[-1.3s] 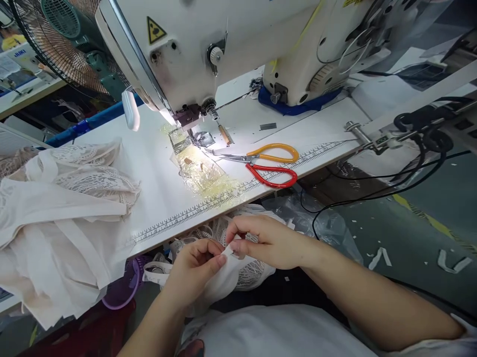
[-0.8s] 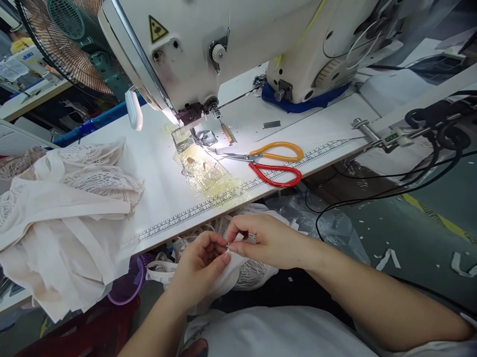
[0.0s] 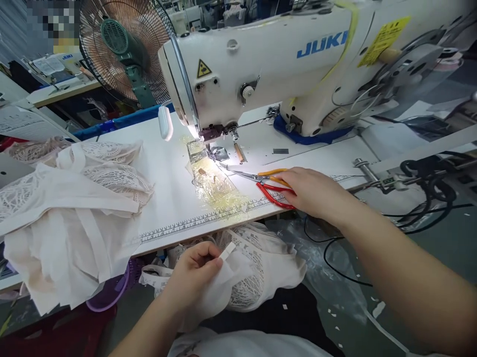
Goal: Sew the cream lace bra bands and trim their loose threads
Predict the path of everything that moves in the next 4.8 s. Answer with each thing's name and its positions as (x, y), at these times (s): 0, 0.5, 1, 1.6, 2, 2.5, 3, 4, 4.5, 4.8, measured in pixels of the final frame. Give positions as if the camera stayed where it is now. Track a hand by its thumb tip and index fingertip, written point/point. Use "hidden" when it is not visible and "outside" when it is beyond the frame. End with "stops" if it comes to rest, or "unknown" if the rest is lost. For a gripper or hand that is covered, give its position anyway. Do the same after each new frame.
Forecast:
scissors with red and orange handles: (265, 181) (284, 252) (259, 290) (258, 290) (276, 264) (302, 262) (310, 259) (244, 295) (265, 296) (272, 297)
cream lace bra: (235, 278) (227, 283) (223, 289) (225, 288) (240, 291) (235, 288) (237, 290) (214, 307) (212, 314) (227, 306)
left hand: (223, 259)/(218, 265) (221, 257)/(218, 261) (226, 259)/(217, 265) (226, 259)/(218, 267) (236, 279)/(234, 263) (201, 279)/(209, 276) (200, 294)/(206, 290) (173, 295)/(192, 295) (178, 286)/(181, 288) (208, 278)/(201, 254)
right hand: (284, 188)/(277, 184) (281, 275)/(286, 260) (262, 319)/(277, 308) (251, 302)/(272, 301) (250, 282)/(251, 263) (280, 265)/(282, 259) (287, 260)/(295, 254) (240, 298)/(255, 297) (247, 301)/(261, 300) (257, 306)/(273, 302)

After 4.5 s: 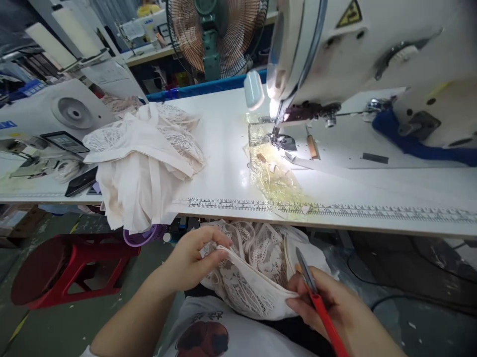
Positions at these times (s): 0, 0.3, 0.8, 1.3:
scissors with red and orange handles: (317, 299) (323, 303) (364, 280) (349, 282)
cream lace bra: (250, 288) (268, 289) (312, 307) (297, 298)
left hand: (224, 250)/(225, 253) (261, 255)/(262, 231) (304, 279)/(307, 245) (306, 276)/(289, 278)
right hand: (287, 293)/(302, 300) (296, 304)/(314, 308) (314, 273)/(329, 274) (343, 308)/(323, 288)

